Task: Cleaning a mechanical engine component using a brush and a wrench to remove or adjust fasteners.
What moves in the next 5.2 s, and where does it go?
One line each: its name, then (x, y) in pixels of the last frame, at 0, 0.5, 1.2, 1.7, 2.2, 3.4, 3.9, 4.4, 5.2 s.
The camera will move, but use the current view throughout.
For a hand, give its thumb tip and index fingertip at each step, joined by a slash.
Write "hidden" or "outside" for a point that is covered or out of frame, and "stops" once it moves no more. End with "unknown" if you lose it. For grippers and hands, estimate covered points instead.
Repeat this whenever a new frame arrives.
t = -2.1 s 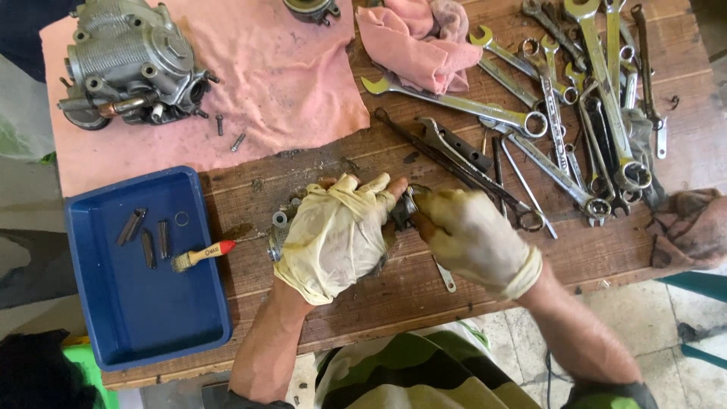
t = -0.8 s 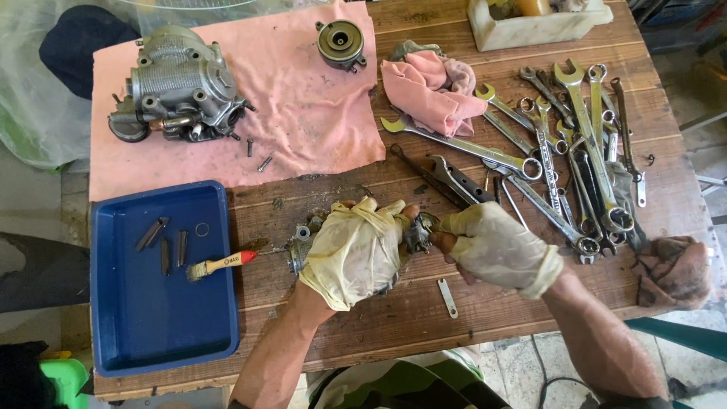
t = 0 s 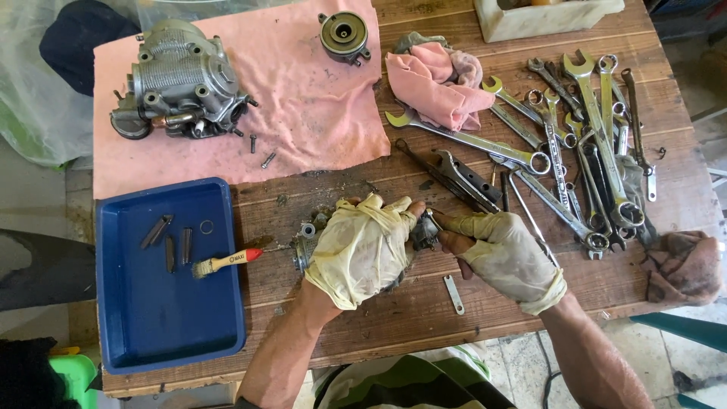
small silver combination wrench: (440, 225) (437, 226) (458, 223) hidden hidden hidden (473, 203) (439, 205) (437, 299)
metal carburetor with dark round end: (366, 244) (365, 246) (370, 247) (362, 252) (364, 251) (367, 263) stops
left hand: (376, 225)/(395, 195) (364, 225)/(381, 199) (361, 218)/(377, 196) (350, 220)/(362, 200) (342, 225)/(352, 205) (351, 225)/(357, 210) (379, 253)/(381, 224) (352, 224)/(390, 220) (353, 229)/(392, 225)
right hand: (448, 244)/(435, 228) (443, 233)/(438, 247) (470, 247)/(464, 224) (428, 218)/(423, 216) (421, 218)/(416, 218) (474, 241)/(461, 221) (465, 202)/(462, 190) (432, 202)/(421, 194) (423, 294)/(425, 300)

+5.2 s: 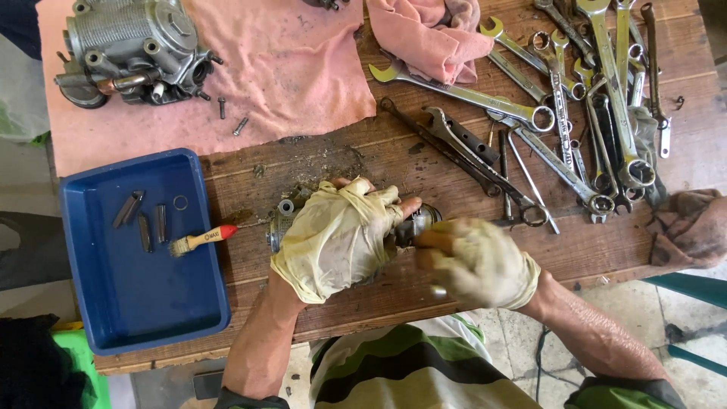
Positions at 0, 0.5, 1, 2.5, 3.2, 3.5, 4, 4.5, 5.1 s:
small silver combination wrench: (429, 264) (426, 169) (416, 175) (422, 252) (425, 166) (422, 170) (469, 168) (429, 158) (424, 168)
left hand: (338, 192)/(381, 186) (343, 186)/(385, 180) (343, 189)/(385, 183) (349, 196)/(389, 189) (355, 197)/(391, 190) (355, 200)/(390, 192) (355, 206)/(389, 194) (362, 204)/(393, 193) (364, 210)/(392, 196)
right hand: (414, 259)/(417, 265) (417, 165)/(412, 170) (408, 184)/(398, 175) (423, 250)/(408, 255) (414, 154)/(412, 160) (414, 178)/(400, 174) (454, 177)/(444, 177) (419, 150)/(413, 157) (411, 190)/(408, 190)

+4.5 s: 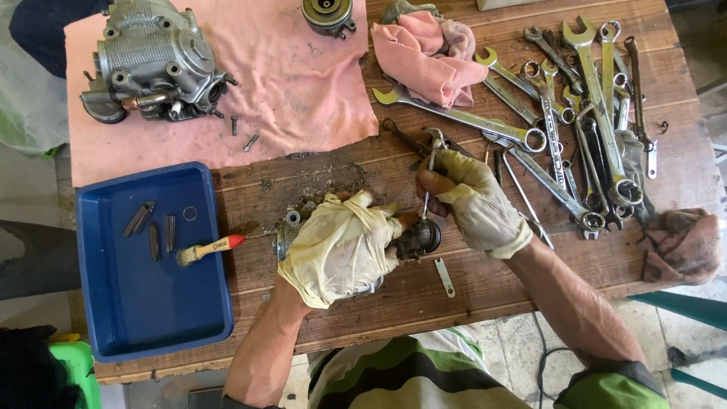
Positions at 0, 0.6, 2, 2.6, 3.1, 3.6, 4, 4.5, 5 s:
small silver combination wrench: (429, 177) (425, 186) (404, 257) (430, 184) (421, 188) (451, 182) (427, 179) (422, 188) (458, 182)
left hand: (366, 219)/(395, 210) (367, 225)/(394, 213) (375, 237)/(393, 218) (381, 239)/(395, 218) (383, 245)/(394, 222) (389, 246)/(397, 221) (392, 246)/(397, 219) (394, 249)/(396, 220) (398, 251)/(396, 219)
right hand: (420, 170)/(414, 176) (412, 207)/(410, 207) (416, 255)/(404, 247) (419, 171)/(411, 177) (411, 195)/(405, 198) (450, 179)/(449, 183) (418, 167)/(411, 172) (414, 205)/(407, 201) (461, 170)/(463, 170)

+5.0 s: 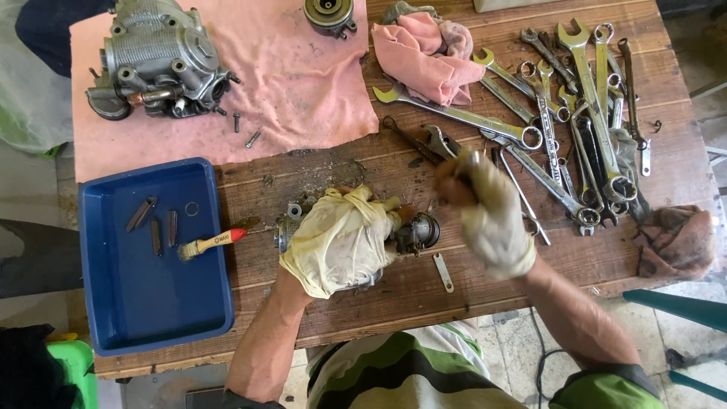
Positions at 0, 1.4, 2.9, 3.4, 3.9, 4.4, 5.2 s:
small silver combination wrench: (457, 180) (459, 207) (426, 191) stops
left hand: (398, 248)/(396, 218) (406, 253)/(397, 217) (406, 260)/(390, 218) (406, 260)/(389, 217) (406, 262)/(394, 201) (409, 260)/(395, 206) (408, 257)/(396, 215)
right hand: (459, 168)/(462, 167) (447, 220)/(442, 207) (435, 221)/(426, 215) (422, 217)/(419, 219) (416, 226)/(417, 215) (431, 226)/(424, 218) (417, 222)/(421, 217)

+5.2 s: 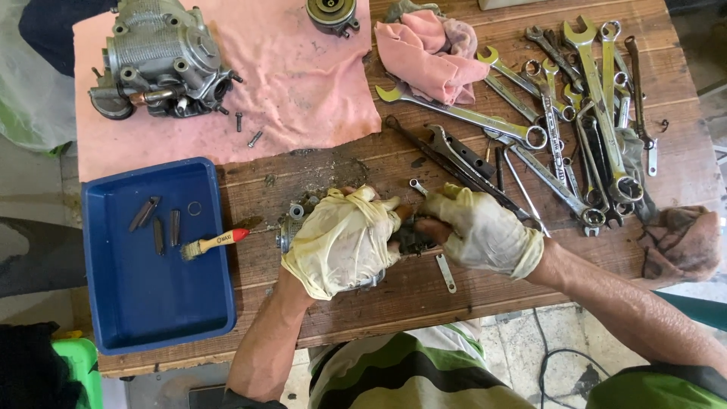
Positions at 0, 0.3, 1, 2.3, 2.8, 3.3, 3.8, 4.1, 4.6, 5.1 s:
left hand: (408, 260)/(397, 217) (407, 264)/(396, 209) (414, 257)/(402, 204) (411, 266)/(399, 216) (406, 262)/(400, 222) (333, 194)/(369, 190) (334, 198)/(358, 192) (332, 192)/(366, 186) (410, 258)/(398, 220) (411, 253)/(402, 222)
right hand: (418, 224)/(422, 218) (441, 233)/(431, 232) (431, 228)/(427, 218) (434, 221)/(435, 226) (438, 220)/(427, 217) (428, 226)/(428, 216) (418, 219)/(421, 227) (420, 220)/(419, 224) (421, 221)/(418, 215) (421, 223)/(428, 225)

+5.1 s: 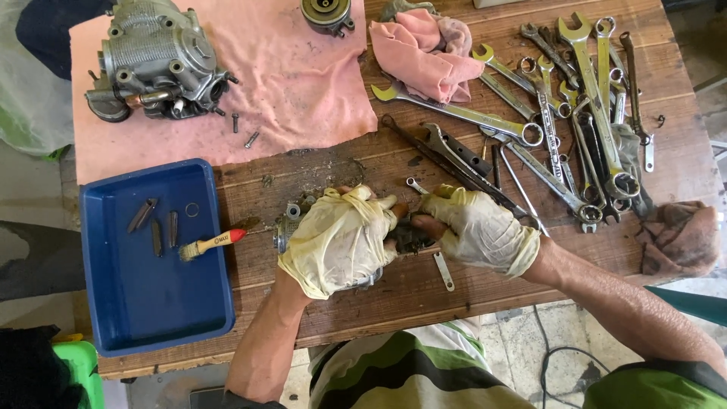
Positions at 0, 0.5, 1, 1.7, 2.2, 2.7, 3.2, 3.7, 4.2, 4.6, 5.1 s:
left hand: (406, 250)/(397, 219) (406, 248)/(400, 217) (408, 247)/(402, 214) (409, 245)/(406, 211) (410, 242)/(410, 207) (410, 243)/(411, 204) (413, 240)/(415, 197) (417, 236)/(418, 181) (411, 230)/(414, 173) (413, 228)/(416, 167) (383, 206)/(383, 171)
right hand: (416, 220)/(423, 222) (420, 221)/(423, 217) (423, 220)/(426, 218) (417, 220)/(433, 224) (417, 221)/(429, 226) (421, 217)/(417, 214) (421, 221)/(422, 214) (417, 228)/(409, 211) (413, 223)/(416, 226) (415, 225)/(419, 221) (413, 227)/(418, 220)

